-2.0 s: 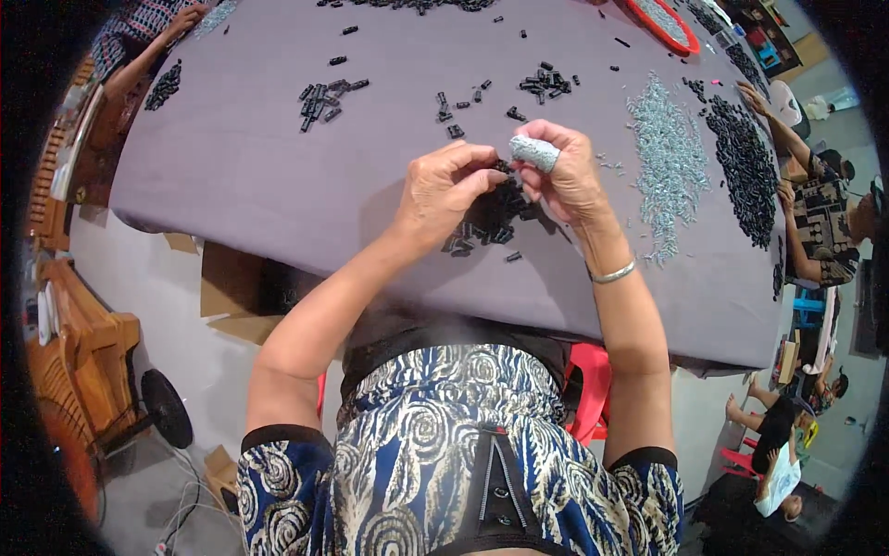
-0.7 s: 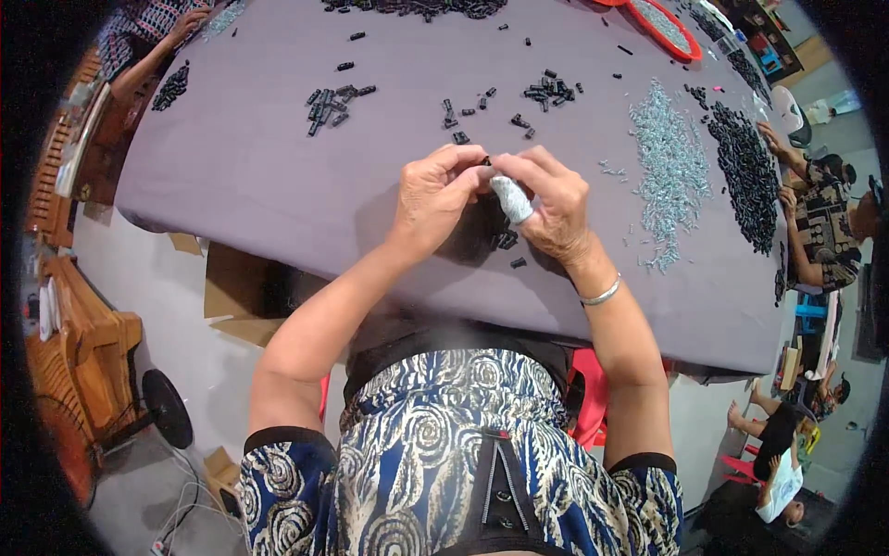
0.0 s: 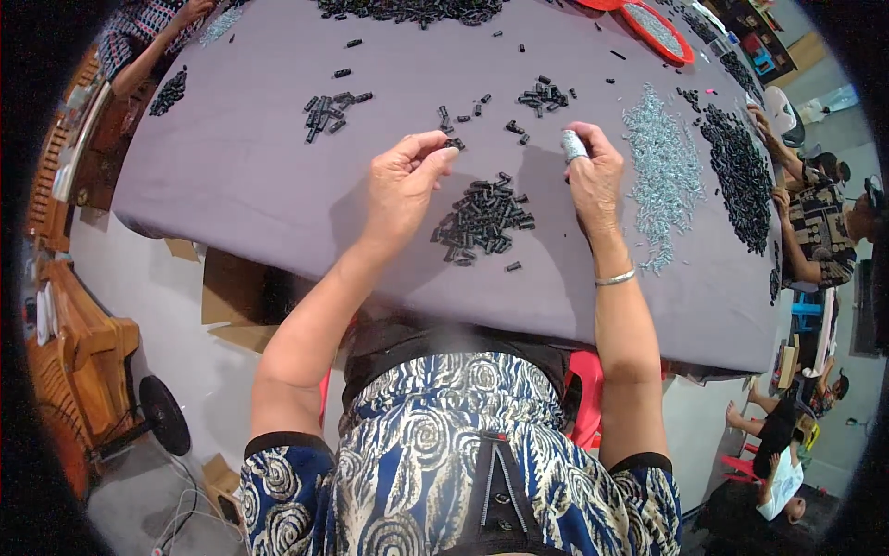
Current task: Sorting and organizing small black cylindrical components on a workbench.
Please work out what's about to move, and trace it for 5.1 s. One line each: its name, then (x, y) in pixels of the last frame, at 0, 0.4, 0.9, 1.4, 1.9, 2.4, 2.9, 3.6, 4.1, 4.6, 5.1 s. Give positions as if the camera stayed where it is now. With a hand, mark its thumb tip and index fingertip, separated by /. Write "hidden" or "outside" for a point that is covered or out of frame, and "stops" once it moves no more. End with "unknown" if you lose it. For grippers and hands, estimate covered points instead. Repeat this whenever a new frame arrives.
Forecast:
black cylindrical component: (451, 143) (461, 150) (421, 128) (392, 120) (404, 120) (406, 126) (420, 131) (443, 140) (445, 142) (447, 148) (459, 154)
small bunch of black cylinders: (543, 97) (543, 97) (543, 97) (543, 97) (543, 97) (540, 96) (515, 102) stops
loose handful of black cylinders: (457, 117) (457, 117) (457, 117) (445, 126) (476, 159) stops
left hand: (452, 151)/(450, 139) (464, 161)/(462, 150) (426, 135)/(426, 126) (399, 124)/(398, 118) (408, 127)/(409, 120) (410, 131)/(410, 124) (422, 136)/(422, 128) (446, 147)/(443, 133) (448, 150)/(446, 137) (448, 154)/(447, 142) (457, 160)/(457, 147)
right hand: (571, 141)/(570, 131) (540, 130)/(534, 114) (506, 110)/(494, 94) (430, 113)/(443, 102) (543, 113)/(533, 102) (548, 96)/(554, 87) (582, 105)/(578, 97) (584, 107)/(582, 101) (574, 117)/(571, 107) (642, 108)/(640, 103) (615, 162)/(613, 159)

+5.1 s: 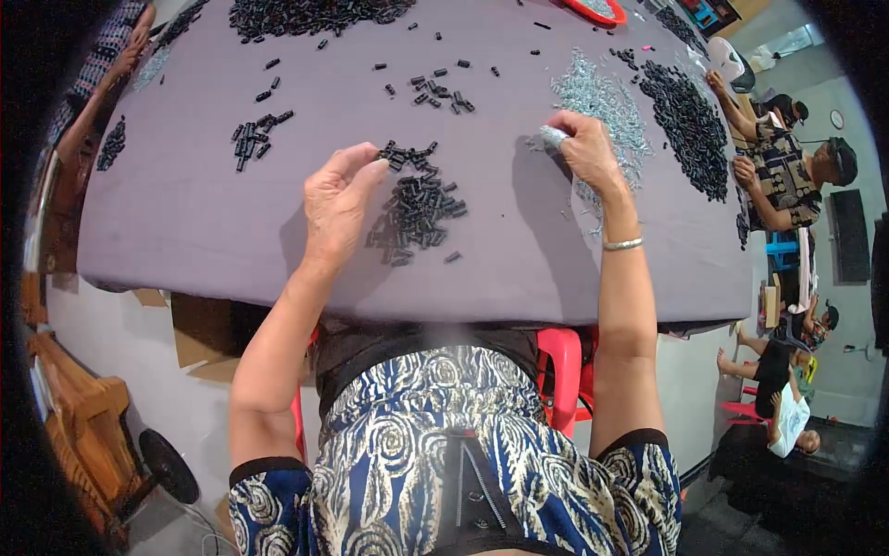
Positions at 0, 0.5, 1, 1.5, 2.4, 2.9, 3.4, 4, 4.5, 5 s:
black cylindrical component: (382, 154) (383, 156) (388, 156) (392, 156) (401, 158) (405, 160) (395, 158) (408, 152) (413, 151) (358, 134)
left hand: (381, 161)/(379, 148) (386, 163)/(384, 150) (391, 166)/(388, 151) (394, 168)/(393, 157) (398, 170)/(398, 156) (401, 173)/(401, 164) (397, 166)/(401, 157) (403, 166)/(406, 152) (431, 194)/(431, 164) (353, 145)/(352, 134)
right hand: (550, 133)/(548, 131) (499, 106)/(497, 102) (459, 103)/(466, 98) (454, 131)/(460, 125) (422, 147)/(412, 145) (418, 158)/(411, 153) (414, 158)/(405, 149) (439, 119)/(416, 152) (447, 155)/(395, 179) (431, 126)/(438, 176)

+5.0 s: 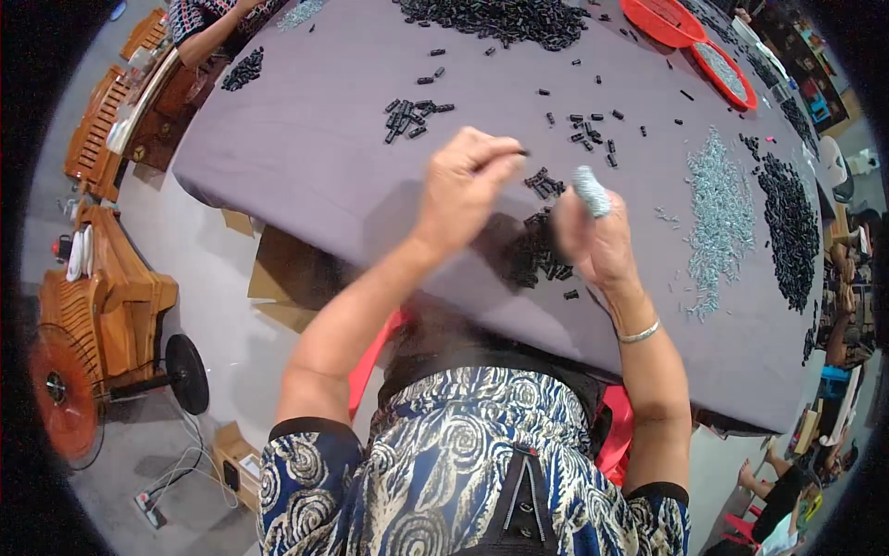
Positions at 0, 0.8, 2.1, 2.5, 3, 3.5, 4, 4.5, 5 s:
black cylindrical component: hidden hidden (514, 93) (565, 164) (548, 172) (551, 180) (559, 211) (570, 222) (567, 222)
left hand: (515, 161)/(516, 150) (431, 86)/(414, 71) (515, 94)/(510, 98) (557, 147)/(561, 150) (538, 176)/(548, 171) (534, 194)/(546, 181) (550, 214)/(554, 205) (565, 230)/(570, 220) (563, 229)/(565, 221)
right hand: (589, 170)/(583, 216) (587, 169)/(605, 197) (577, 167)/(590, 181) (567, 179)/(580, 168) (553, 183)/(558, 178) (552, 194)/(558, 197) (683, 253)/(687, 254) (676, 268)/(684, 268) (688, 269)/(687, 261)

